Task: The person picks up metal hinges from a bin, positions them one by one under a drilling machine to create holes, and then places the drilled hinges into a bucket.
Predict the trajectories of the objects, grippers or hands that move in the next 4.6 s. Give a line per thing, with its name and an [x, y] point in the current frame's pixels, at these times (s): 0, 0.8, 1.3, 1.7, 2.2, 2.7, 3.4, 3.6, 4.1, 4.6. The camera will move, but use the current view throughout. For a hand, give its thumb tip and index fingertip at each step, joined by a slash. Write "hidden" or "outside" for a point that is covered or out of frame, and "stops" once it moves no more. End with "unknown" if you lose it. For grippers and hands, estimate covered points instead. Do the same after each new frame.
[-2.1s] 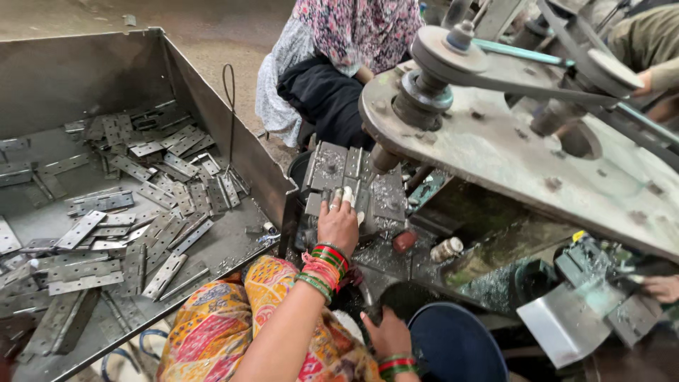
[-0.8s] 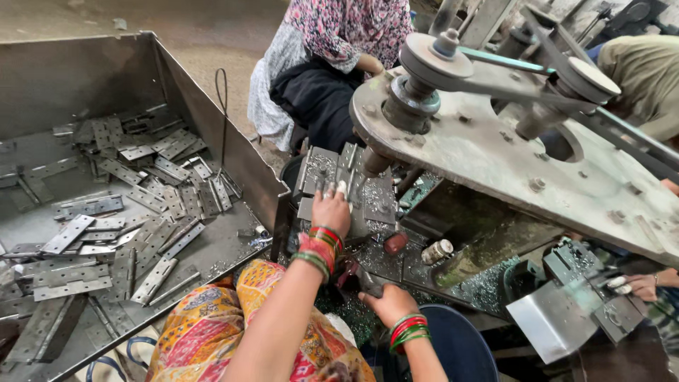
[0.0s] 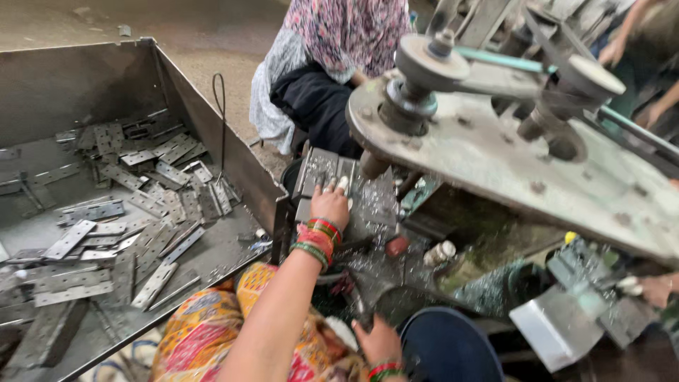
drill feed lever with cloth-wrapped handle: [358, 305] [361, 289] [361, 295] [362, 293] [360, 299] [361, 295] [359, 305] [363, 288] [366, 297] [367, 295]
steel hinge: [345, 174] [349, 206] [337, 215] [341, 203] [342, 199] [341, 191] [344, 185] [344, 181] stops
left hand: [341, 204]/[341, 204] [353, 225]/[353, 216] [341, 243]/[334, 223] [347, 228]/[340, 214] [346, 223]/[341, 217] [342, 216]/[341, 211] [340, 216]/[340, 214] [340, 214]/[341, 213] [337, 249]/[338, 238] [299, 302]/[298, 277]

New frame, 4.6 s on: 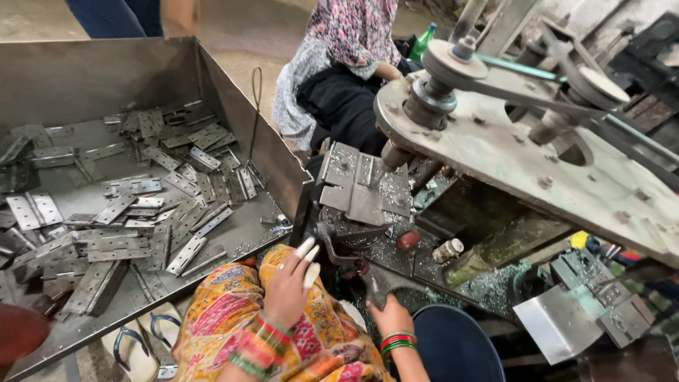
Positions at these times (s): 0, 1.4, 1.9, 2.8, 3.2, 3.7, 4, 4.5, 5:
drill feed lever with cloth-wrapped handle: [372, 282] [378, 261] stops
left hand: [311, 278]/[311, 255] [242, 270]/[243, 261] [237, 271]/[238, 263] [223, 275]/[225, 269] [218, 275]/[221, 267] [220, 266]/[225, 264] [232, 268]/[236, 260] [242, 283]/[247, 277] [216, 275]/[223, 271]
right hand: [368, 301]/[386, 302] [251, 356]/[252, 339] [251, 348]/[253, 333] [247, 359]/[246, 343] [353, 325]/[361, 306] [409, 329]/[409, 329] [499, 341]/[503, 342] outside outside

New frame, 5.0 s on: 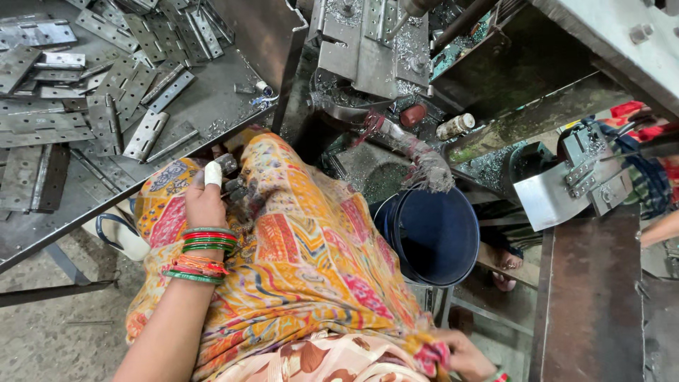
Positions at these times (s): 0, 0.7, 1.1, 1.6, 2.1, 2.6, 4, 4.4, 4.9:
drill feed lever with cloth-wrapped handle: [410, 146] [410, 146] [410, 146] [410, 146] [410, 146] [410, 146] [400, 144] [371, 190] [370, 191]
steel hinge: [34, 178] [34, 178] [34, 178] [34, 178] [46, 184] [117, 164] [362, 57] [362, 55] [363, 50]
left hand: [213, 168]/[220, 164] [220, 165]/[231, 165] [225, 171]/[235, 166] [189, 190]/[178, 173] [54, 206]/[23, 190] [106, 178]/[86, 148] [364, 98]/[358, 84] [365, 97]/[358, 87] [368, 83]/[360, 77]
right hand: [441, 356]/[421, 339] [397, 337]/[410, 308] [404, 321]/[413, 299] [397, 276]/[399, 261] [259, 280]/[247, 266] [249, 271]/[240, 253] [381, 163]/[402, 152] [365, 211]/[386, 197] [363, 210]/[383, 198]

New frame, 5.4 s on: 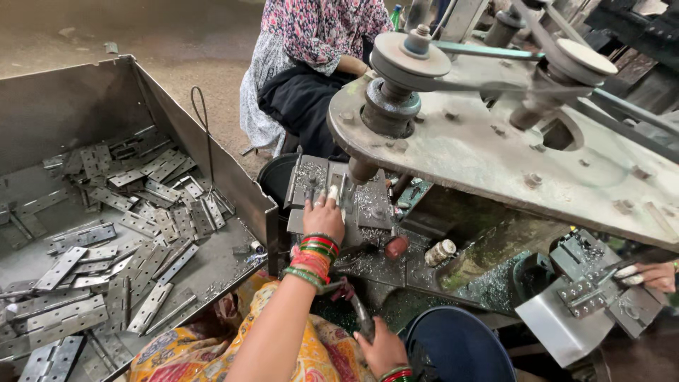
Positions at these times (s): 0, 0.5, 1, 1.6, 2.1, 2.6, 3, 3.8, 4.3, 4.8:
drill feed lever with cloth-wrapped handle: [360, 312] [359, 315] [361, 296] [360, 294] [362, 295] [363, 309] [367, 296] [363, 308] [367, 313] [376, 290]
steel hinge: [336, 187] [335, 179] [346, 232] [320, 208] [334, 220] [336, 207] [338, 197] [338, 186] [344, 189] [340, 179]
left hand: [337, 216]/[335, 213] [336, 210]/[335, 208] [344, 261]/[341, 241] [344, 231]/[343, 221] [343, 249]/[333, 227] [345, 231]/[335, 216] [341, 222]/[338, 218] [338, 220]/[337, 218] [344, 222]/[343, 214] [173, 308]/[169, 296]
right hand: [355, 334]/[372, 325] [353, 335]/[370, 325] [357, 319]/[377, 308] [358, 318]/[379, 308] [357, 318]/[378, 310] [357, 331]/[376, 320] [364, 322]/[384, 314] [359, 328]/[376, 321] [363, 331]/[385, 322] [373, 313]/[389, 311]

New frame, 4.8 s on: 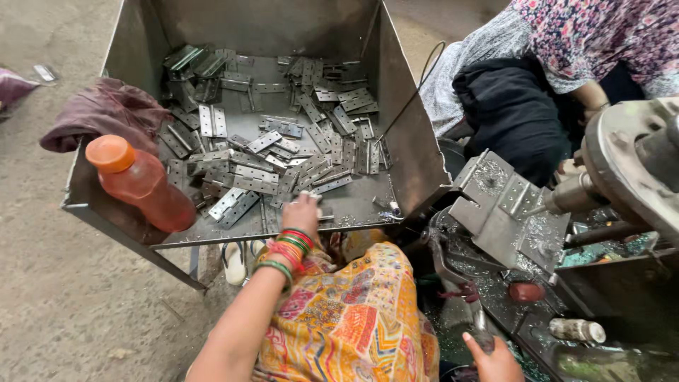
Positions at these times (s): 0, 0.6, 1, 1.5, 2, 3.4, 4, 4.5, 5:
drill feed lever with cloth-wrapped handle: [477, 317] [479, 320] [472, 325] [469, 321] [480, 318] [465, 328] [453, 335] [456, 333] [475, 317]
steel hinge: [297, 210] [300, 198] [405, 199] [518, 243] [520, 232] [525, 215] [527, 211] [530, 199] [532, 267]
left hand: [313, 215]/[315, 205] [302, 209]/[306, 201] [376, 212]/[379, 203] [486, 267]/[489, 247] [484, 260]/[481, 252] [491, 241]/[488, 236] [492, 232]/[490, 228] [498, 225]/[496, 222] [489, 272]/[498, 256]
right hand: [466, 335]/[479, 345] [465, 337]/[480, 346] [460, 337]/[475, 346] [456, 336]/[477, 344] [465, 333]/[486, 344] [452, 343]/[471, 353] [443, 344]/[464, 353] [444, 343]/[460, 353] [461, 335]/[481, 342]

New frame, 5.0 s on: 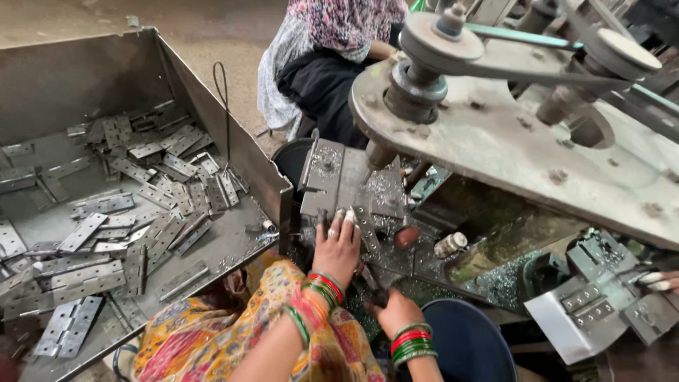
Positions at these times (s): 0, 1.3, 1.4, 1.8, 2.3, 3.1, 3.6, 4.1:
drill feed lever with cloth-wrapped handle: [370, 283] [368, 303] [368, 299] [367, 303] [365, 301] [369, 293] [390, 285] [372, 292]
steel hinge: [364, 228] [349, 195] [349, 191] [351, 184] [350, 175] [349, 167] stops
steel hinge: [87, 280] [87, 280] [87, 280] [87, 280] [87, 280] [87, 280] [99, 273] [194, 235]
left hand: [355, 243]/[355, 225] [351, 220]/[347, 213] [349, 221]/[347, 217] [352, 212]/[349, 206] [347, 205]/[347, 202] [310, 239]/[309, 227] [109, 279]/[110, 273] [194, 248]/[197, 223]
right hand: [365, 306]/[384, 301] [363, 319]/[382, 314] [364, 312]/[388, 304] [361, 318]/[376, 314] [359, 317]/[383, 310] [365, 312]/[377, 305] [379, 301]/[386, 299] [368, 310]/[384, 307]

